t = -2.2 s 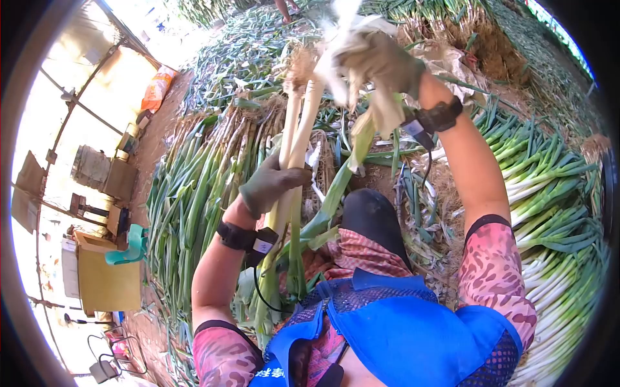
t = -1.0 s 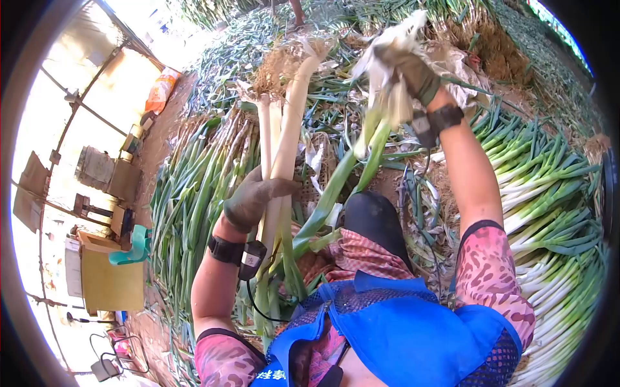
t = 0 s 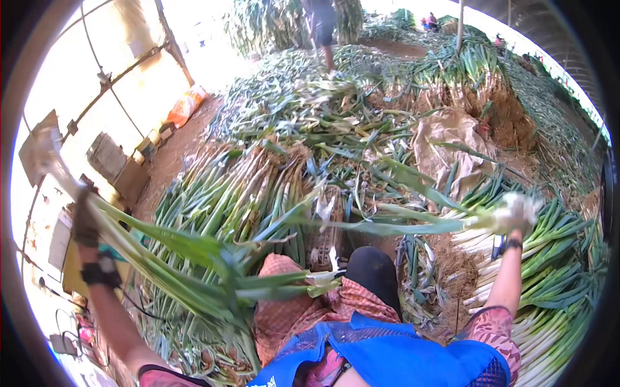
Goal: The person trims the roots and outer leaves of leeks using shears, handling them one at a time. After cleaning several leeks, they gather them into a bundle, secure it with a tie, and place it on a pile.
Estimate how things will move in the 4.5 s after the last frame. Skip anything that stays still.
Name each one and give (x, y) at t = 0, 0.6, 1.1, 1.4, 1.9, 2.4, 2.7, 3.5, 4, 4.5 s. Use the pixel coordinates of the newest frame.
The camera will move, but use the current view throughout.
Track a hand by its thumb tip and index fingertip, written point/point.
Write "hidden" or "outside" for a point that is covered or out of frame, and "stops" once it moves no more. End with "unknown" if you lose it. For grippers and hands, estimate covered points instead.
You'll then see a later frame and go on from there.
bunch of peeled leeks: (140, 247) (84, 276) (78, 283) (74, 288) (69, 297) (326, 295) (351, 245) (525, 279) (516, 281) (516, 281)
handful of leek skins and outer leaves: (480, 218) (406, 169) hidden hidden hidden hidden hidden hidden hidden hidden
left hand: (86, 195)/(93, 190) (26, 179)/(32, 171) unknown
right hand: (519, 202)/(522, 200) (397, 128)/(394, 121) unknown

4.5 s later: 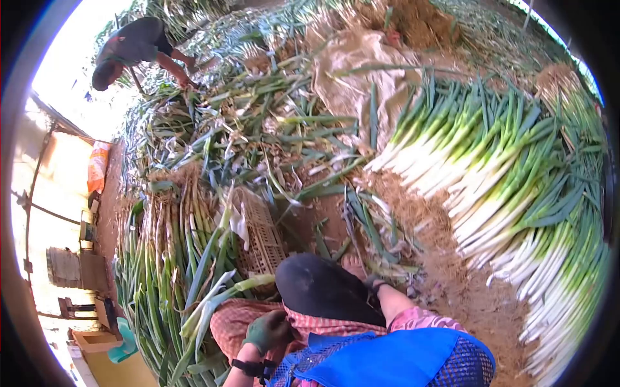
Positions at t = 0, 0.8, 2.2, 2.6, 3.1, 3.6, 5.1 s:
metal trimming tool with hose: (351, 227) (236, 256) (288, 259) (279, 262) (283, 263) (288, 252) (317, 284)
bunch of unpeeled leeks: hidden (173, 278) (173, 278) (160, 280) (173, 274) (179, 292) hidden
left hand: (290, 321)/(287, 314) (226, 321)/(238, 316) (145, 271)/(136, 273) (148, 268)/(147, 271) (165, 277)/(167, 275) (167, 283)/(167, 285) (278, 281)/(272, 281)
right hand: (355, 282)/(362, 280) (303, 378)/(290, 364) (247, 302)/(248, 279) (232, 305)/(235, 279) (237, 305)/(240, 280) (259, 304)/(262, 283) (306, 341)/(305, 322)

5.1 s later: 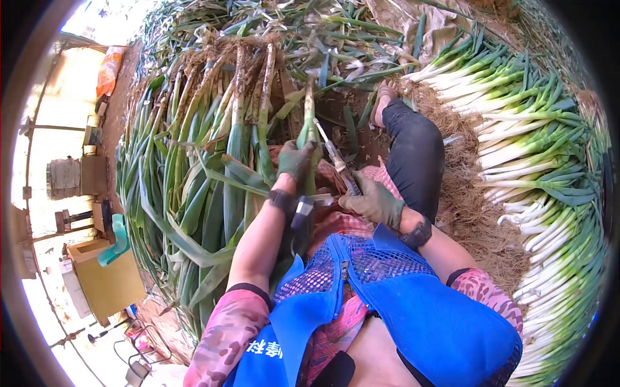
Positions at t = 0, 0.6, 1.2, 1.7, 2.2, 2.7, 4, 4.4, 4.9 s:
metal trimming tool with hose: (341, 166) (321, 195) (309, 166) (322, 188) (297, 133) (295, 126) (282, 172) (270, 120) (291, 185)
slender leek: (306, 140) (286, 157) (283, 156) (284, 158) (282, 169) (282, 165) (278, 175) stops
thick leek: (234, 150) (234, 150) (234, 150) (234, 150) (234, 150) (234, 150) (240, 149) (249, 143) (245, 148)
left hand: (310, 142)/(301, 145) (289, 163)/(285, 171) (283, 159)/(274, 157) (293, 176)/(280, 175) (294, 188)/(277, 187) (293, 187)/(278, 186) (247, 143)/(237, 152) (258, 147)/(246, 151) (247, 138)/(246, 147)
right hand: (341, 199)/(339, 181) (328, 225)/(334, 206) (310, 189)/(321, 171) (331, 224)/(338, 203) (295, 160)/(310, 147) (291, 147)/(306, 137) (287, 205)/(294, 188) (263, 141)/(276, 132) (299, 216)/(305, 196)

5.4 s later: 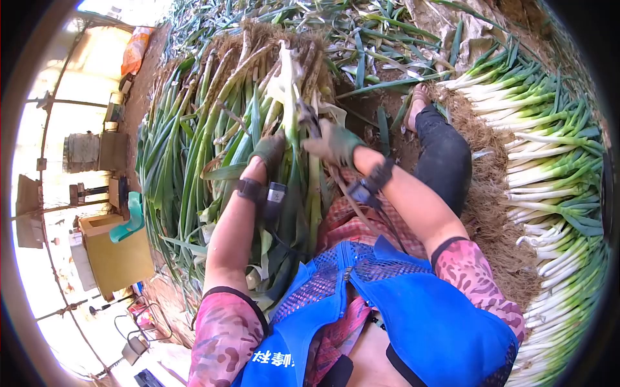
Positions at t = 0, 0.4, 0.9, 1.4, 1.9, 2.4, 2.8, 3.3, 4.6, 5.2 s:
metal trimming tool with hose: (310, 121) (311, 96) (316, 106) (350, 139) (335, 164) (370, 166) (379, 170) (339, 176) (343, 103) (347, 154)
thick leek: (286, 140) (283, 132) (297, 152) (316, 167) (350, 200) stops
leek with green leaves: hidden hidden hidden (280, 112) (283, 131) (297, 129) (312, 137) (290, 136) (296, 124) (298, 127)
thin leek: hidden hidden hidden hidden hidden (348, 150) (352, 150) (306, 139) (312, 144) (318, 155)
left hand: (281, 145)/(281, 139) (288, 134)/(275, 130) (310, 175)/(287, 168) (324, 172)/(307, 171) (306, 151)/(292, 151) (332, 152)/(323, 148) (353, 168)/(340, 160) (306, 146)/(297, 153) (301, 147)/(296, 152) (298, 147)/(293, 158)
right hand: (304, 145)/(322, 133) (304, 112)/(319, 110) (312, 121)/(319, 111) (341, 152)/(351, 148) (336, 191)/(343, 186) (359, 175)/(366, 181) (369, 180)/(373, 183) (340, 204)/(353, 195) (330, 108)/(338, 116) (342, 171)/(352, 175)

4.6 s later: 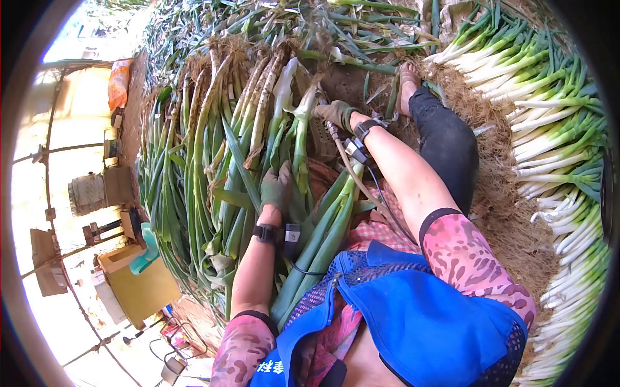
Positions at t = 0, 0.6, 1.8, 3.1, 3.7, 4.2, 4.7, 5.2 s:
metal trimming tool with hose: (324, 104) (333, 163) (315, 175) (313, 146) (323, 204) (311, 129) (321, 108) (307, 143)
leek with green leaves: (271, 145) (275, 146) (313, 171) (313, 171) (313, 171) hidden hidden hidden
thin leek: (299, 155) (308, 165) hidden hidden hidden hidden hidden hidden
leek with green leaves: hidden hidden (278, 153) (286, 164) (286, 164) (286, 164) (286, 164) hidden
leek with green leaves: hidden hidden (255, 144) (266, 146) (270, 153) (276, 161) (277, 167) (297, 179)
left hand: (287, 162)/(284, 167) (285, 161)/(284, 171) (286, 158)/(267, 154) (275, 151)/(276, 157) (278, 165)/(276, 162) (284, 170)/(281, 168) (286, 181)/(279, 178) (298, 193)/(286, 190)
right hand: (311, 114)/(322, 119) (330, 182)/(343, 183) (314, 199)/(326, 196) (315, 172)/(329, 163) (336, 239)/(347, 219) (313, 153)/(330, 147) (315, 126)/(331, 128) (307, 167)/(321, 165)

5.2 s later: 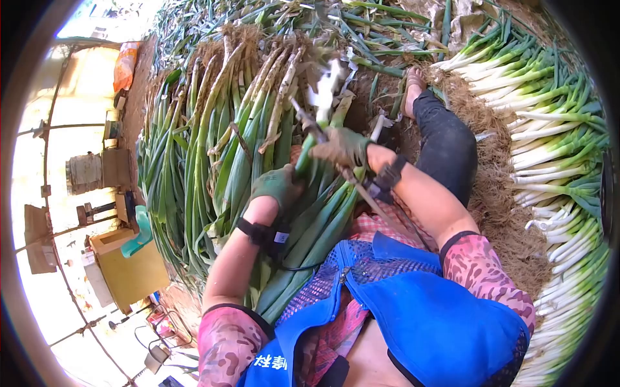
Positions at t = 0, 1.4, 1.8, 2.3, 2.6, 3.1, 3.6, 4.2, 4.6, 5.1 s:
metal trimming tool with hose: (315, 131) (318, 175) (317, 156) (330, 99) (332, 97) (345, 105) (308, 140) (330, 133) (311, 149) (304, 148)
leek with green leaves: (303, 163) (311, 150) stops
long slim leek: hidden (277, 152) (283, 154) (287, 152) (289, 153) (299, 157) (261, 203) (291, 160) stops
leek with green leaves: hidden hidden hidden hidden hidden hidden (259, 135) (259, 135) (263, 146) (259, 149)
left hand: (302, 179)/(289, 176) (277, 157)/(272, 153) (287, 160)/(280, 152) (284, 163)/(278, 154) (283, 166)/(280, 153) (295, 164)/(288, 166) (261, 224)/(252, 218) (269, 161)/(263, 160) (270, 151)/(260, 157) (261, 157)/(251, 147)
right hand: (313, 153)/(327, 153) (322, 205)/(332, 191) (318, 179)/(332, 172) (320, 110)/(331, 118) (325, 113)/(333, 123) (335, 111)/(339, 121) (309, 158)/(322, 156) (323, 152)/(336, 157) (308, 171)/(319, 172) (303, 181)/(314, 176)

